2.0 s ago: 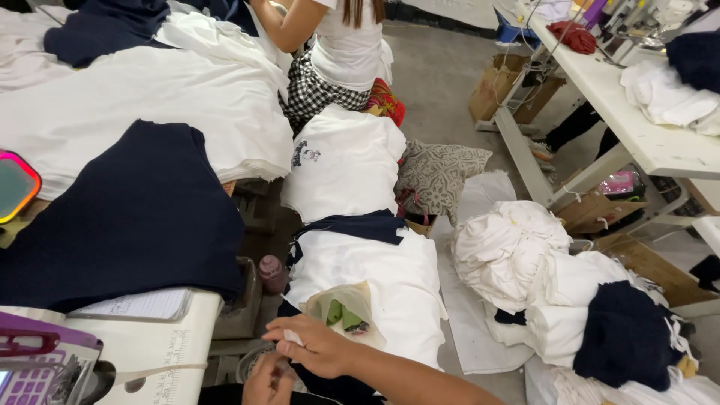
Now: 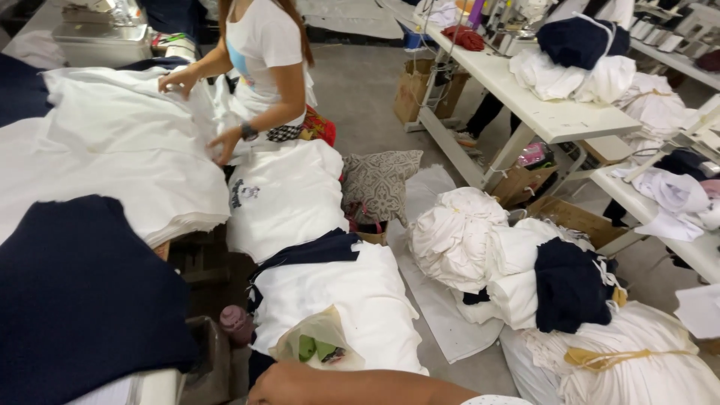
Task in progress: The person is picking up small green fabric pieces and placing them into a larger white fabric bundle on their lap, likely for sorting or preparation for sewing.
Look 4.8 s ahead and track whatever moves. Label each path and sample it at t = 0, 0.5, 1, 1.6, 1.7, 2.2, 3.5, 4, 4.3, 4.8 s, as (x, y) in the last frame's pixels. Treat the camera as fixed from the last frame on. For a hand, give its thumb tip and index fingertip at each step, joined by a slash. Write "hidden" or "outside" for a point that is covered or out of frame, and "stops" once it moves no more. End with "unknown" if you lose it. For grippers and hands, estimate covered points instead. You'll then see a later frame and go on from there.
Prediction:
small white packet: hidden hidden hidden hidden hidden (249, 387) outside outside outside outside
right hand: (255, 401)/(254, 404) (264, 399)/(241, 398) (266, 403)/(250, 401) (254, 397)/(257, 402) (249, 395)/(253, 398) (244, 386)/(258, 390) outside unknown

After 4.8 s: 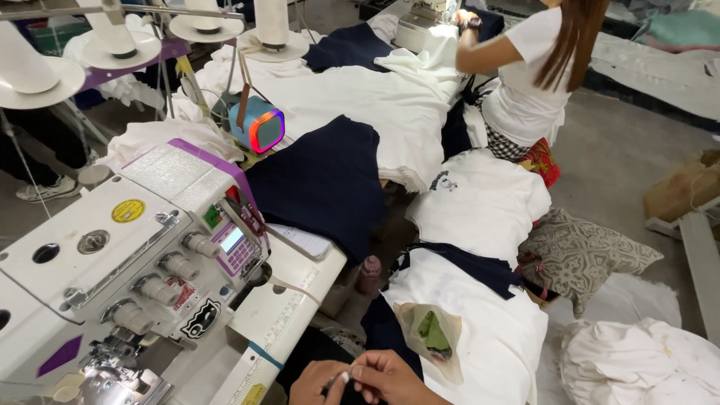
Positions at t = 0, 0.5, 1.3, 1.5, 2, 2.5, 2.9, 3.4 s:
small white packet: (342, 378) (332, 362) (342, 378) (342, 377) (343, 373) (429, 370) (448, 363) hidden
left hand: (343, 370)/(354, 372) (330, 356)/(337, 357) (337, 355)/(345, 365) (346, 355)/(344, 364) (357, 366)/(360, 368) (397, 385)/(396, 369) (433, 394)/(436, 361) outside/(412, 391)
right hand: (351, 367)/(352, 376) (339, 367)/(338, 366) (351, 366)/(348, 362) (357, 364)/(356, 369) (366, 367)/(364, 370) (443, 371)/(441, 374) (444, 363)/(441, 352) (447, 353)/(455, 360)

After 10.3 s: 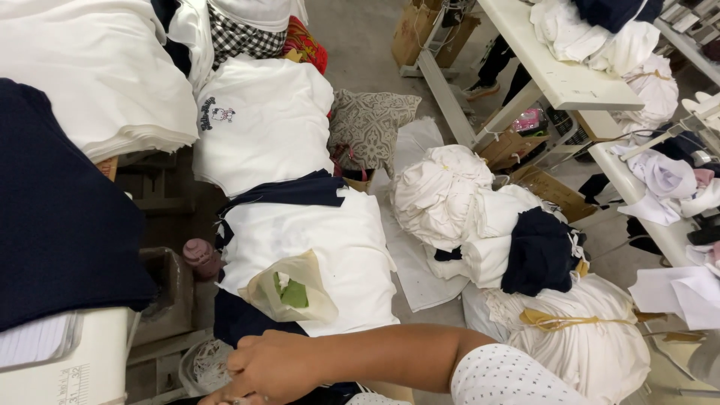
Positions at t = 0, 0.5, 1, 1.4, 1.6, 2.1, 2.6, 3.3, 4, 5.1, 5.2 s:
right hand: (244, 404)/(227, 401) (235, 395)/(237, 394) outside outside outside outside outside outside outside (197, 390)/(187, 396) (201, 376)/(191, 380)

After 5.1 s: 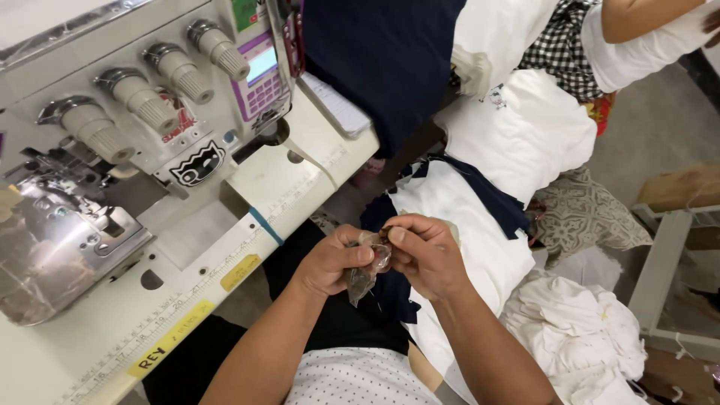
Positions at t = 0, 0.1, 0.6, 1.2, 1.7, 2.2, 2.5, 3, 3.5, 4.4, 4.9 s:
small clear packet with brown contents and red label: (367, 268) (360, 265) (342, 266) (349, 267) (353, 273) (353, 276) (347, 285) (291, 300) (314, 289) (354, 264) (338, 273)
left hand: (380, 253)/(381, 258) (372, 251)/(369, 262) (351, 253)/(346, 267) (356, 262)/(355, 268) (361, 266)/(374, 264) (368, 256)/(369, 273) (365, 269)/(352, 288) (305, 286)/(300, 301) (318, 296)/(326, 285) (344, 255)/(349, 243) (329, 232)/(338, 250)
right hand: (391, 231)/(384, 227) (399, 226)/(392, 222) (454, 215)/(448, 203) (415, 245)/(405, 232) (377, 244)/(365, 235) (372, 243)/(367, 250) (387, 220)/(388, 229) (357, 215)/(355, 211) (349, 233)/(347, 224) (376, 246)/(361, 245) (349, 271)/(351, 272)

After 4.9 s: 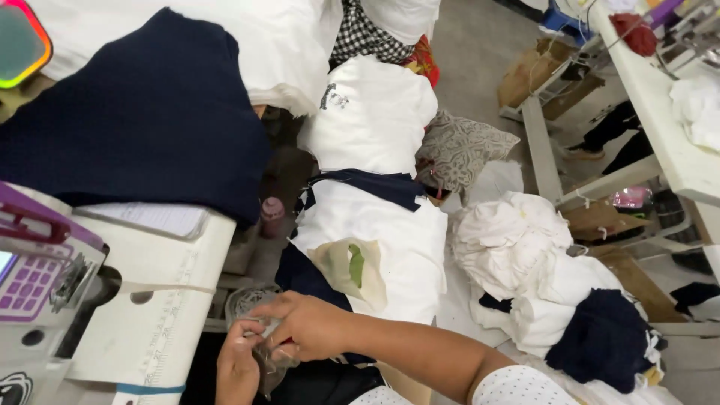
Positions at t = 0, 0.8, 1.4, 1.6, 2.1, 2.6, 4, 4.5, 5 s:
small clear packet with brown contents and red label: (271, 363) (270, 377) (267, 385) (267, 388) (259, 392) (267, 370) (239, 402) outside outside
left hand: (239, 331)/(264, 336) (253, 355)/(283, 355) (255, 356)/(288, 361) (253, 354)/(285, 368) (258, 354)/(275, 373) (272, 343)/(273, 361) (226, 375)/(245, 402) (220, 387)/outside (222, 396)/outside
right hand: (278, 356)/(281, 356) (271, 358)/(258, 360) (269, 359)/(284, 376) (263, 368)/(250, 364) (259, 350)/(257, 357) (271, 322)/(271, 333) unknown

